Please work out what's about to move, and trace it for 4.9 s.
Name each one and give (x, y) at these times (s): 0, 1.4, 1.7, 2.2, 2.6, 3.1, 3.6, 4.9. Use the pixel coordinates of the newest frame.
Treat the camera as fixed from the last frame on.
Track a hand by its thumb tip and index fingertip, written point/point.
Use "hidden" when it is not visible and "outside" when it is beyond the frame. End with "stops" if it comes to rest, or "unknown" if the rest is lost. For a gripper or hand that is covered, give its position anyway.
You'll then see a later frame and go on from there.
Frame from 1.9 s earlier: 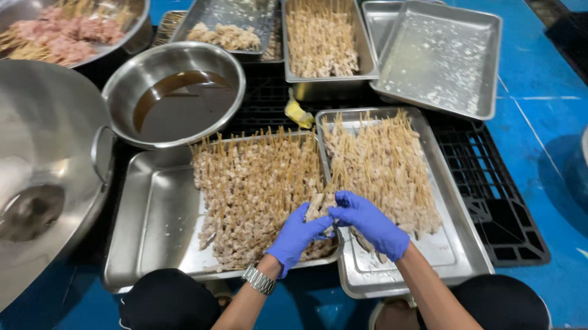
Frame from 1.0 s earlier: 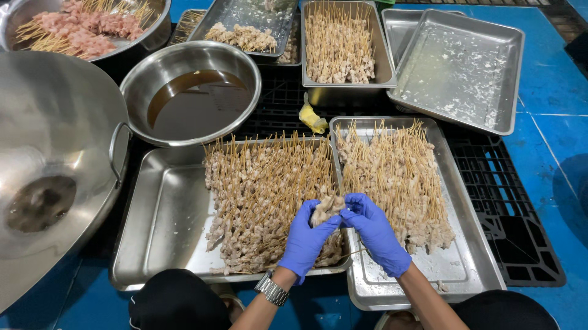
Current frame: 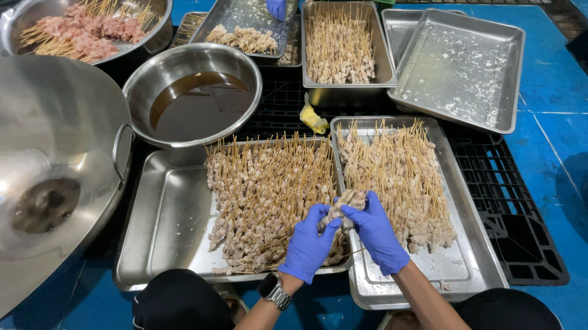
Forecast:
bunch of pale meat skewers: (343, 206) (331, 208) (330, 210) (336, 211) (333, 211) (332, 217) (332, 212) (326, 211)
left hand: (338, 221)/(328, 211) (329, 212)/(320, 203) (333, 215)/(332, 209) (332, 214)/(336, 209) (332, 216)/(332, 210) (342, 227)/(333, 211) (336, 219)/(333, 214) (330, 218)/(327, 212)
right hand: (347, 205)/(351, 193) (342, 215)/(340, 200) (337, 219)/(338, 202) (343, 219)/(343, 203) (342, 216)/(341, 195) (345, 216)/(343, 202) (347, 212)/(344, 199) (335, 227)/(341, 218)

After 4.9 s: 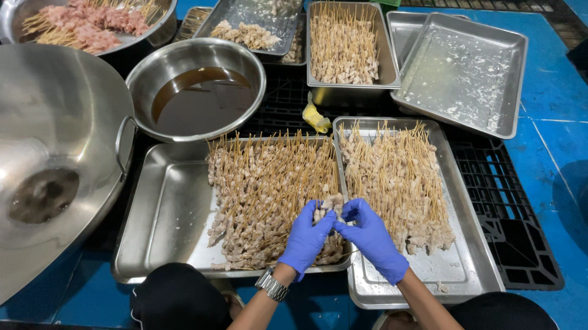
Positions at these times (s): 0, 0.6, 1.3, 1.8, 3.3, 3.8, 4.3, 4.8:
bunch of pale meat skewers: (329, 207) (331, 209) (331, 208) (332, 209) (336, 228) (326, 231) (348, 214) (267, 223)
left hand: (333, 214)/(330, 208) (334, 216)/(331, 209) (329, 210)/(327, 202) (324, 209)/(324, 200) (318, 205)/(329, 203) (326, 208)/(332, 212) (342, 233)/(339, 224) (276, 238)/(267, 214)
right hand: (338, 223)/(343, 215) (338, 224)/(342, 210) (336, 228)/(339, 210) (343, 227)/(341, 221) (358, 200)/(350, 204) (323, 240)/(331, 205) (342, 222)/(345, 212) (274, 222)/(276, 213)

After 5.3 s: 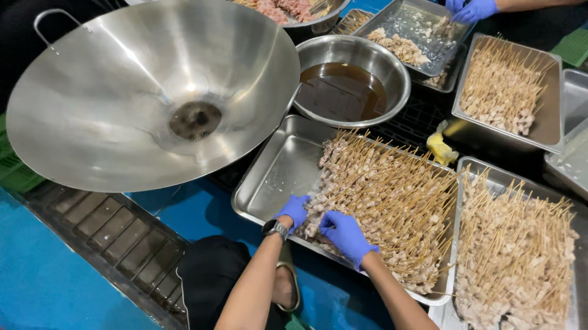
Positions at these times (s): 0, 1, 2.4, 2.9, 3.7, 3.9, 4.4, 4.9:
bunch of pale meat skewers: (314, 216) (327, 223) (322, 240) (325, 237) (324, 236) (324, 236) hidden hidden
small bunch of pale meat skewers: hidden hidden hidden (497, 304) (521, 325) (528, 325) (499, 273) (480, 239)
left hand: (308, 207)/(313, 193) (330, 203)/(328, 200) (313, 242)/(310, 242) (318, 241)/(314, 233) (312, 226)/(301, 225) (342, 204)/(329, 192) (504, 304)/(491, 278) (478, 249)/(479, 249)
right hand: (320, 231)/(323, 225) (387, 214)/(389, 213) (506, 288)/(521, 298) (495, 278)/(502, 285) (524, 305)/(525, 312) (537, 307)/(535, 313) (538, 254)/(524, 254) (499, 240)/(488, 230)

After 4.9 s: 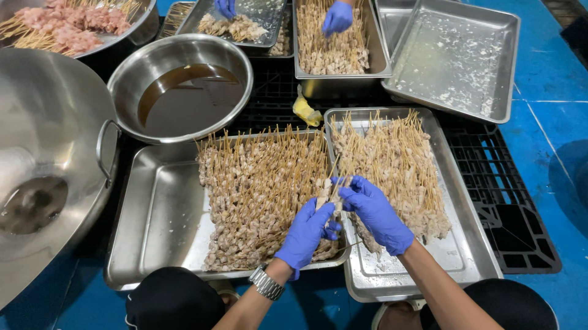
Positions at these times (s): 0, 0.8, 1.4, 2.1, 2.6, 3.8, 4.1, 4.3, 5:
small bunch of pale meat skewers: (330, 194) (326, 193) (326, 197) (327, 195) (327, 194) (379, 196) (377, 187) (368, 185) (322, 209)
left hand: (329, 206)/(335, 202) (326, 207)/(324, 196) (319, 205)/(326, 206) (332, 212)/(326, 204) (329, 206)/(328, 203) (313, 194)/(309, 190) (339, 166)/(334, 167) (366, 169)/(365, 166) (325, 198)/(323, 196)
right hand: (341, 189)/(335, 181) (338, 201)/(334, 192) (342, 195)/(334, 184) (337, 206)/(330, 188) (341, 195)/(332, 188) (373, 178)/(373, 183) (362, 190)/(367, 184) (352, 197)/(357, 180) (309, 228)/(321, 201)

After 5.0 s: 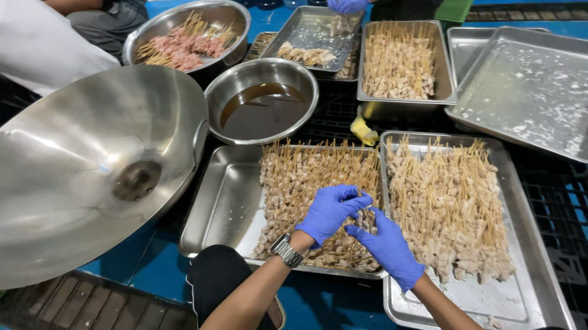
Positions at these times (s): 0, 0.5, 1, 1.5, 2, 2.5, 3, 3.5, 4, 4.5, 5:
small bunch of pale meat skewers: (362, 214) (326, 204) (240, 177) (248, 177) (248, 152) (250, 151) (244, 151) (240, 156) (240, 156) (242, 158) (248, 157)
left hand: (365, 202)/(364, 201) (320, 182)/(321, 182) (245, 162)/(244, 161) (252, 165)/(248, 167) (249, 142)/(250, 140) (251, 143)/(245, 142) (242, 154)/(237, 146) (202, 168)/(198, 156) (207, 175)/(200, 161) (242, 160)/(240, 152) (251, 162)/(247, 151)
right hand: (347, 229)/(363, 209) (346, 233)/(350, 214) (358, 226)/(356, 214) (356, 223)/(355, 216) (355, 225)/(355, 216) (364, 215)/(368, 208) (386, 217)/(387, 217) (380, 220)/(382, 222) (380, 230)/(383, 231) stops

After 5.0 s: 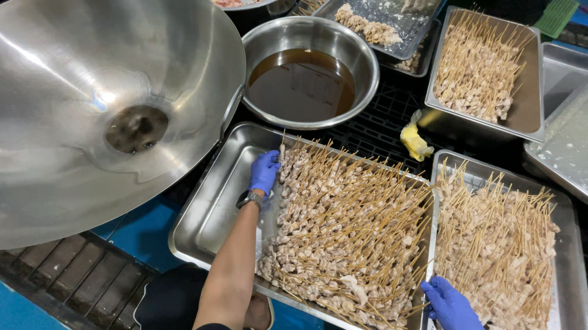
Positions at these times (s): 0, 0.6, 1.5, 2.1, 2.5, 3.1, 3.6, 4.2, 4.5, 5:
single pale meat skewer: (356, 290) (356, 290) (356, 290) (403, 286) (281, 149) (280, 167) (277, 169) (286, 177) stops
left hand: (283, 159)/(281, 144) (287, 155)/(283, 139) (284, 156)/(281, 142) (404, 312)/(410, 290) (290, 158)/(289, 145) (286, 166)/(285, 158) (283, 167)/(272, 158) (267, 170)/(265, 176) (306, 184)/(303, 182) (399, 295)/(398, 268)
right hand: (421, 283)/(422, 281) (398, 296)/(407, 291) (396, 308)/(402, 301) (436, 299)/(436, 291) (427, 312)/(432, 282) (417, 306)/(419, 275) (481, 287)/(482, 274) outside/(569, 326) outside/(556, 327) outside

